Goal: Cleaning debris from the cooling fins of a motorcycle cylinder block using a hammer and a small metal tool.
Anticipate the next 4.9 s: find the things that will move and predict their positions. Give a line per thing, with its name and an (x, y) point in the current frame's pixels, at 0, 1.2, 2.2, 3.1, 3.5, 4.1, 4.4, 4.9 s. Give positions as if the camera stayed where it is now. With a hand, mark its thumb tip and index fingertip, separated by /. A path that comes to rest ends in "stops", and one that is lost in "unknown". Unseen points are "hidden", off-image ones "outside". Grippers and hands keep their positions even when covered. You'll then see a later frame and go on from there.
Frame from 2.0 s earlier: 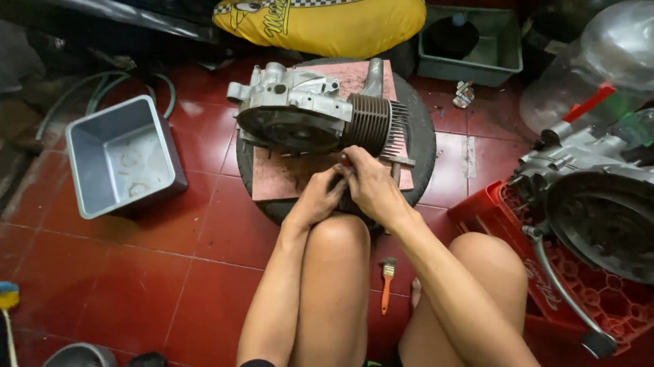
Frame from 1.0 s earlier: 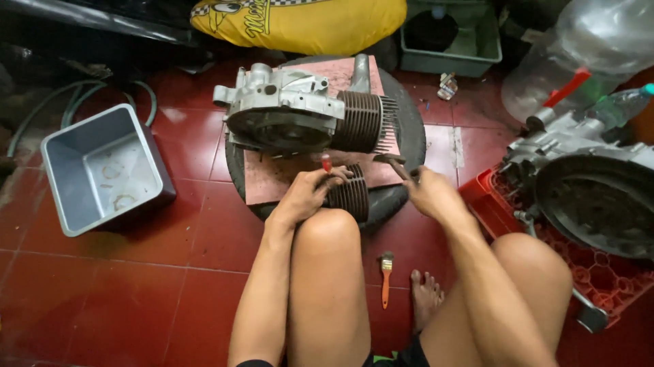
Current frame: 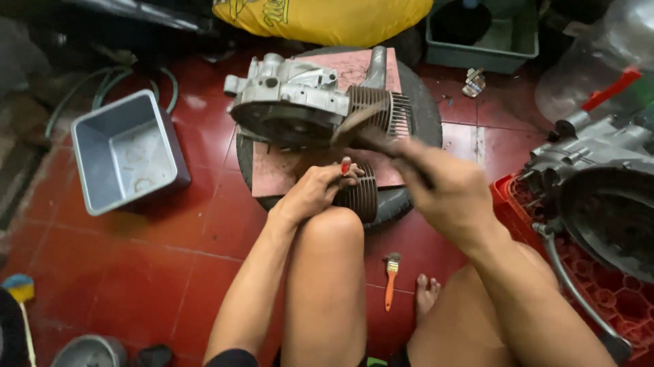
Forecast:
wooden-handled hammer: (386, 144) (370, 162) (384, 142) (394, 130) (366, 158) (373, 156) (373, 154) (387, 133)
red-handled screwdriver: (345, 166) (339, 169) (338, 164) (335, 163) (330, 154) (322, 158) (331, 161) (333, 165)
left hand: (356, 181)/(357, 183) (351, 182)/(353, 182) (351, 181)/(354, 181) (350, 179)/(353, 182) (333, 157)/(337, 158) (332, 159)/(338, 163) (342, 166)/(341, 169) (340, 170)/(342, 170)
right hand: (398, 161)/(392, 148) (385, 179)/(386, 161) (398, 162)/(396, 142) (394, 151)/(399, 154) (360, 164)/(364, 161) (370, 162)/(372, 160) (371, 162)/(373, 161) (395, 150)/(400, 144)

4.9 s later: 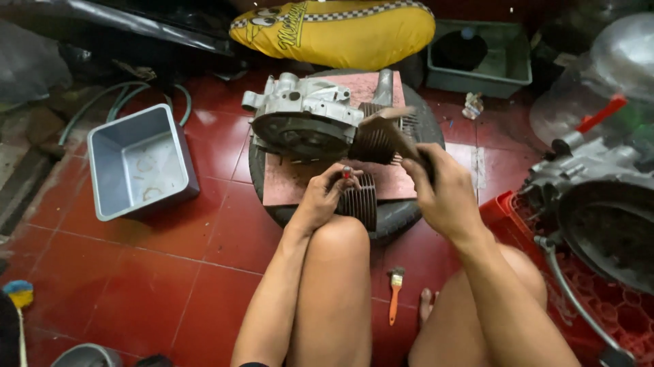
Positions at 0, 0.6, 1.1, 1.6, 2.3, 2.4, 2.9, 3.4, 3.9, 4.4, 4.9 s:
wooden-handled hammer: (402, 143) (388, 153) (379, 169) (391, 152) (379, 168) (399, 144) (378, 170) (384, 171) (390, 167) stops
red-handled screwdriver: (347, 174) (348, 175) (347, 175) (347, 174) (346, 175) (346, 175) (345, 175) (349, 158) (335, 168) (343, 172) (345, 172)
left hand: (354, 178)/(355, 179) (355, 179)/(355, 180) (356, 178)/(356, 179) (355, 178)/(357, 177) (352, 178)/(355, 177) (352, 178)/(356, 177) (357, 178)/(357, 180) (358, 158)/(359, 163) (349, 169)/(350, 174) (352, 175)/(352, 178) (354, 177)/(353, 181)
right hand: (408, 160)/(412, 155) (396, 172)/(399, 161) (390, 184)/(392, 169) (398, 169)/(397, 158) (391, 184)/(394, 170) (404, 164)/(403, 148) (389, 186)/(391, 171) (370, 181)/(384, 176) (379, 173)/(387, 169) stops

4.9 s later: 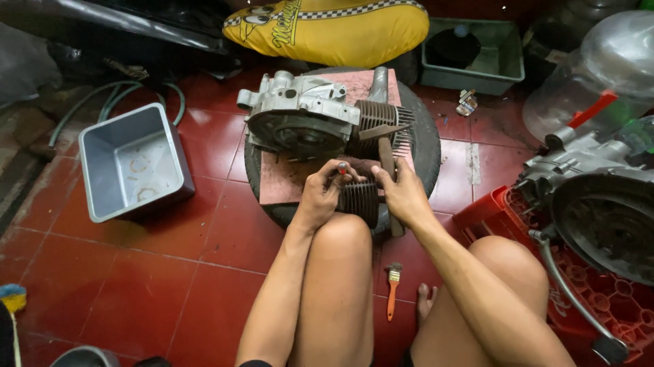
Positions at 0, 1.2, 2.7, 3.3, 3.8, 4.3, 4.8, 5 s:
wooden-handled hammer: (387, 161) (396, 151) (405, 141) (413, 157) (411, 154) (391, 173) stops
red-handled screwdriver: (342, 168) (349, 173) (358, 162) (360, 179) (360, 176) (354, 159) (349, 157) (345, 165)
left hand: (351, 173)/(351, 177) (361, 178)/(362, 179) (365, 167)/(365, 168) (366, 182)/(368, 177) (366, 181)/(366, 177) (361, 164)/(360, 167) (355, 157)/(355, 158) (357, 169)/(359, 171)
right hand: (377, 167)/(385, 164) (389, 172)/(392, 152) (396, 155)/(405, 138) (409, 175)/(406, 154) (410, 172)/(411, 151) (382, 181)/(389, 173) (378, 179)/(382, 177) (371, 175)/(374, 174)

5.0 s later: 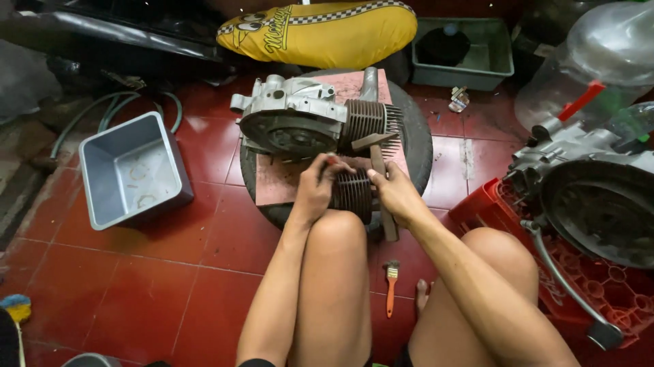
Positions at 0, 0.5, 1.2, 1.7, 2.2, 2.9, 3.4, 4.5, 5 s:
wooden-handled hammer: (379, 168) (377, 168) (373, 166) (371, 168) (361, 153) (390, 143) (393, 142) (390, 152) (368, 172)
red-handled screwdriver: (332, 161) (329, 165) (322, 160) (326, 164) (328, 171) (354, 166) (353, 162) (317, 155) (323, 145)
left hand: (344, 164)/(347, 166) (336, 167)/(337, 170) (330, 163)/(333, 168) (335, 168)/(336, 170) (335, 175)/(338, 178) (363, 174)/(362, 166) (363, 169)/(361, 164) (325, 159)/(326, 162) (329, 154)/(326, 148)
right hand: (359, 171)/(364, 170) (366, 170)/(369, 169) (357, 169)/(362, 166) (359, 169)/(364, 167) (366, 167)/(365, 151) (394, 158)/(397, 140) (396, 159)/(399, 140) (394, 169)/(397, 156) (359, 179)/(370, 168)

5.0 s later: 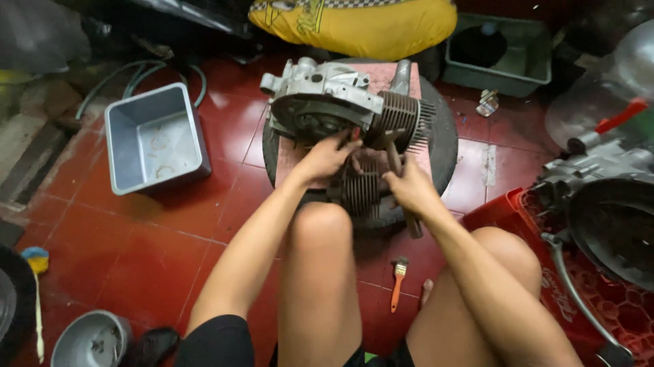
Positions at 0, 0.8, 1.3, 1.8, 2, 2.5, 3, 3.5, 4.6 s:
wooden-handled hammer: (395, 166) (397, 167) (396, 175) (403, 169) (401, 173) (430, 164) (421, 161) (420, 162) (404, 163)
red-handled screwdriver: (355, 135) (350, 143) (361, 153) (364, 150) (361, 151) (335, 138) (362, 141) (370, 148) (379, 163)
finned cylinder block: (359, 191) (374, 183) (371, 182) (379, 177) (376, 183) stops
left hand: (361, 144)/(356, 138) (362, 141)/(353, 149) (367, 154)/(364, 166) (369, 149)/(370, 157) (368, 152)/(368, 159) (351, 141)/(352, 134) (373, 145)/(372, 146) (378, 154)/(376, 153) (384, 168)/(385, 161)
right hand: (387, 173)/(398, 163) (384, 177)/(400, 170) (383, 185)/(396, 181) (392, 175)/(407, 168) (378, 182)/(397, 169) (414, 166)/(421, 164) (419, 155)/(413, 145) (417, 159)/(412, 149) (409, 182)/(405, 147)

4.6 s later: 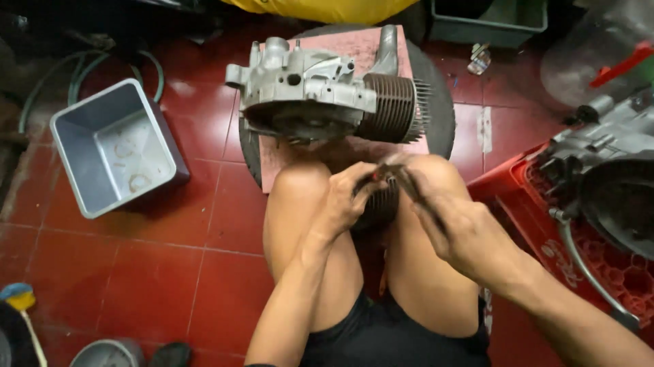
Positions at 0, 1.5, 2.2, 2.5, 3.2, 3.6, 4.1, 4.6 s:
wooden-handled hammer: (411, 190) (422, 154) (421, 158) (428, 169) (426, 165) (418, 158) (422, 122) (426, 124)
red-handled screwdriver: (377, 177) (369, 162) (371, 148) (335, 142) (350, 141) (361, 138) (370, 143) (378, 149)
left hand: (384, 183)/(384, 175) (377, 164)/(377, 162) (380, 153)/(377, 153) (346, 137)/(357, 144) (368, 143)/(369, 152) (376, 142)/(376, 154) (385, 148)/(379, 156) (393, 156)/(388, 165)
right hand: (419, 211)/(411, 172) (423, 155)/(428, 132) (415, 163)/(424, 135) (428, 168)/(436, 141) (426, 168)/(433, 141) (417, 161)/(416, 133) (426, 135)/(413, 109) (429, 132)/(416, 107)

